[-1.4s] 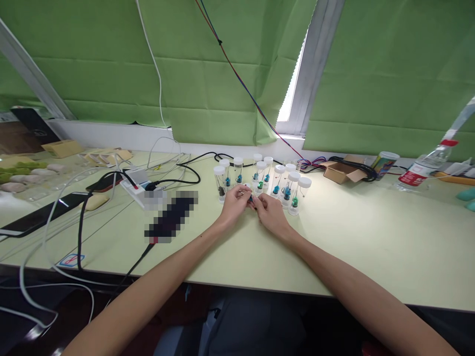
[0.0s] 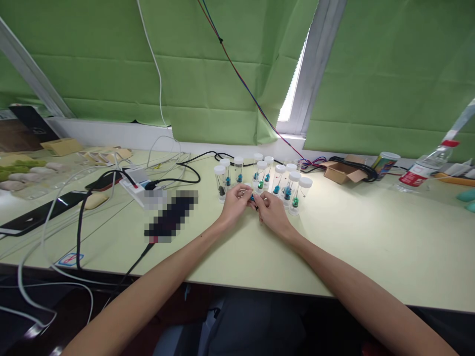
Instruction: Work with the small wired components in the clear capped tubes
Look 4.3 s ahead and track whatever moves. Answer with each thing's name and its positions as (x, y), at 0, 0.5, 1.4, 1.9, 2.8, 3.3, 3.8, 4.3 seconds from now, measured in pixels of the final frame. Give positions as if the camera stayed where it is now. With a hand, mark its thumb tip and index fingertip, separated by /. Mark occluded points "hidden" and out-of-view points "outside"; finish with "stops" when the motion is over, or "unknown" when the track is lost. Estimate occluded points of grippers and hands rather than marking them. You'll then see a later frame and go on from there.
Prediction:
left hand: (256, 190)/(252, 192) (256, 185)/(249, 191) (260, 188)/(255, 200) (259, 195)/(255, 202) (256, 208)/(256, 207) (251, 208)/(255, 202) (257, 210)/(262, 207) (259, 210)/(263, 206)
right hand: (254, 194)/(260, 206) (264, 187)/(268, 199) (256, 193)/(262, 204) (264, 189)/(262, 199) (266, 201)/(261, 199) (266, 199)/(261, 198) (263, 190)/(259, 198) (260, 193)/(258, 200)

